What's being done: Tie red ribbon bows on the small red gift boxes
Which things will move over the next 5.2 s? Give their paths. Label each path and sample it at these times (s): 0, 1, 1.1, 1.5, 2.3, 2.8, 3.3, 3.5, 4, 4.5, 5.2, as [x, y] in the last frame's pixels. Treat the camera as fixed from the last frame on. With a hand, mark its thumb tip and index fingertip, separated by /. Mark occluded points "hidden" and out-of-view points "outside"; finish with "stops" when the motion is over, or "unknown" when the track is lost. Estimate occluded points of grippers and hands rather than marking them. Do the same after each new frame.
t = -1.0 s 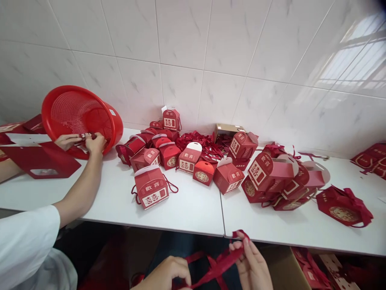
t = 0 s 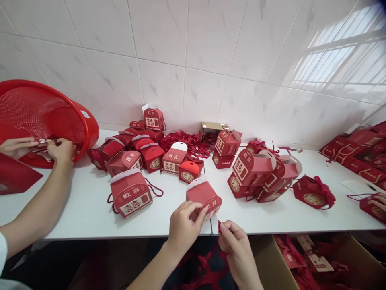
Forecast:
small red gift box with white-lined flaps: [203, 199] [193, 210] [192, 210] [194, 217] [187, 222] [185, 224] [185, 222] [184, 224] [185, 215] stops
red satin ribbon: [223, 251] [212, 233] [213, 234] [205, 231] [196, 220] [194, 217] [195, 216] [193, 215] [199, 209] [194, 203] [192, 197]
left hand: [204, 207]/[204, 211] [198, 213]/[205, 203] [200, 213]/[208, 204] [198, 202]/[208, 200] [180, 198]/[177, 191] [181, 194]/[180, 190] [181, 194]/[180, 191] [183, 189]/[182, 198] [172, 197]/[171, 199] [178, 199]/[174, 206] [174, 202]/[177, 196]
right hand: [223, 224]/[222, 237] [208, 209]/[213, 224] [206, 209]/[209, 224] [205, 207]/[204, 198] [189, 194]/[193, 205] [189, 196]/[193, 206] [189, 196]/[193, 206] [186, 195]/[189, 205] [221, 206]/[217, 204] [208, 198]/[211, 196] [213, 204]/[210, 204]

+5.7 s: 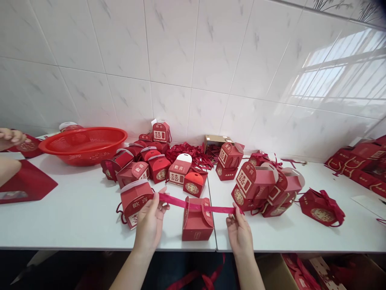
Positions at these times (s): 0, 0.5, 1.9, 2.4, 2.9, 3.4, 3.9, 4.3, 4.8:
red satin ribbon: [198, 207] [200, 205] [198, 177] [194, 189] [196, 202] [196, 210] [195, 210] [197, 210] [196, 215]
left hand: [160, 193]/[164, 188] [180, 172]/[179, 170] [203, 179]/[191, 177] [190, 178]/[189, 174] [158, 199]/[158, 209] [179, 208]/[182, 206] [190, 211]/[190, 202] [190, 210]/[183, 204] [180, 220]/[178, 224]
right hand: [236, 208]/[234, 205] [235, 180]/[231, 175] [202, 180]/[195, 177] [207, 191]/[193, 187] [241, 200]/[237, 194] [219, 212]/[218, 196] [200, 216]/[196, 204] [211, 209]/[211, 203] [218, 214]/[222, 225]

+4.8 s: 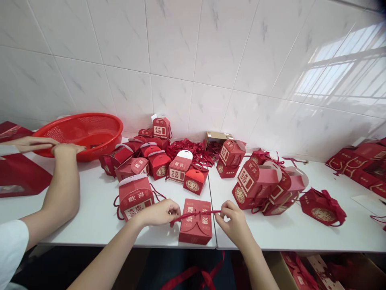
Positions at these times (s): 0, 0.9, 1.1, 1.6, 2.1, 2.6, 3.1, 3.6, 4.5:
small red gift box with white-lined flaps: [195, 222] [195, 222] [195, 222] [195, 222] [195, 222] [204, 235] [308, 212] [313, 213] [313, 213]
red satin ribbon: [197, 213] [203, 213] [203, 212] [196, 209] [196, 211] [205, 220] [322, 205] [326, 208] [326, 208]
red gift box with gold cord handle: [289, 184] [289, 184] [289, 184] [289, 184] [289, 184] [289, 184] [289, 184] [291, 183] [214, 197]
red gift box with red cord handle: [258, 179] [258, 179] [258, 179] [258, 179] [258, 179] [258, 179] [258, 179] [257, 176] [173, 186]
left hand: [180, 218]/[178, 222] [194, 218]/[208, 217] [199, 216]/[208, 220] [186, 203]/[188, 209] [187, 205]/[184, 206] [200, 212]/[196, 216] [213, 230]/[220, 219] [261, 194]/[239, 159] [188, 248]/[193, 241]
right hand: [219, 213]/[223, 223] [203, 221]/[204, 224] [204, 222]/[206, 223] [211, 216]/[211, 218] [217, 218]/[217, 211] [216, 256]/[217, 212] [314, 219]/[339, 210] [281, 183]/[310, 170] [214, 254]/[211, 244]

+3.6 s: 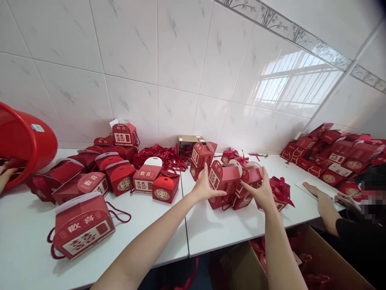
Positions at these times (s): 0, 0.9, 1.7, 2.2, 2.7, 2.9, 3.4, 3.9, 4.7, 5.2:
red gift box with gold cord handle: [250, 179] [185, 206] [185, 206] [185, 206] [185, 206] [184, 202] [179, 225] [177, 224] stops
red gift box with red cord handle: [223, 177] [137, 202] stops
red satin ribbon: hidden hidden outside outside [214, 281] [214, 261] [223, 270] [200, 260] [201, 257] [197, 259]
left hand: [227, 194]/[207, 163] [154, 272]/[159, 263] outside outside unknown
right hand: [243, 181]/[263, 165] [181, 271]/[177, 261] outside [221, 279]/[215, 268] [237, 247]/[235, 244] [236, 235]/[233, 232] [231, 239]/[228, 240] [199, 232]/[193, 235] [197, 229]/[193, 243] [193, 227]/[191, 234]

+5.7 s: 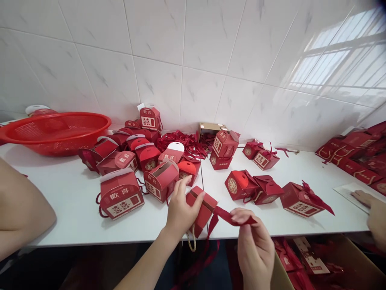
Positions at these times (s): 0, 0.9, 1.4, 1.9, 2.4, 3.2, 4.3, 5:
red gift box with gold cord handle: [200, 210] [194, 215] [193, 214] [194, 213] [196, 213] [199, 213] stops
red satin ribbon: [220, 213] [193, 203] [190, 204] [187, 202] [200, 206] [214, 206] [198, 204] [212, 207]
left hand: [201, 192]/[195, 176] [186, 198]/[182, 191] [186, 203]/[181, 195] [185, 203]/[180, 196] [176, 205]/[174, 212] [190, 192]/[189, 197] [178, 202]/[170, 211] [169, 212]/[167, 214]
right hand: [243, 221]/[237, 221] [193, 194]/[196, 205] [192, 196]/[195, 208] [190, 198]/[194, 210] [215, 198]/[214, 194] [215, 206]/[220, 213] [217, 204]/[224, 212] [228, 206]/[233, 212]

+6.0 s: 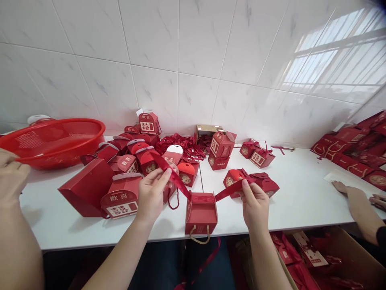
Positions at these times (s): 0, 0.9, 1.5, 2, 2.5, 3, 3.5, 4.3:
red satin ribbon: [202, 197] [203, 199] [204, 189] [207, 180] [201, 204] [201, 204] [200, 204] [201, 208]
left hand: [172, 171]/[170, 170] [203, 165]/[199, 166] [204, 177]/[202, 168] [200, 179]/[207, 165] [157, 211]/[166, 207] [192, 200]/[192, 197] [187, 199]/[182, 198] [194, 210]/[205, 209]
right hand: [243, 182]/[241, 188] [228, 164]/[227, 163] [218, 184]/[209, 184] [225, 182]/[212, 176] [248, 211]/[247, 211] [219, 198]/[213, 190] [219, 202]/[226, 205] [202, 211]/[200, 216]

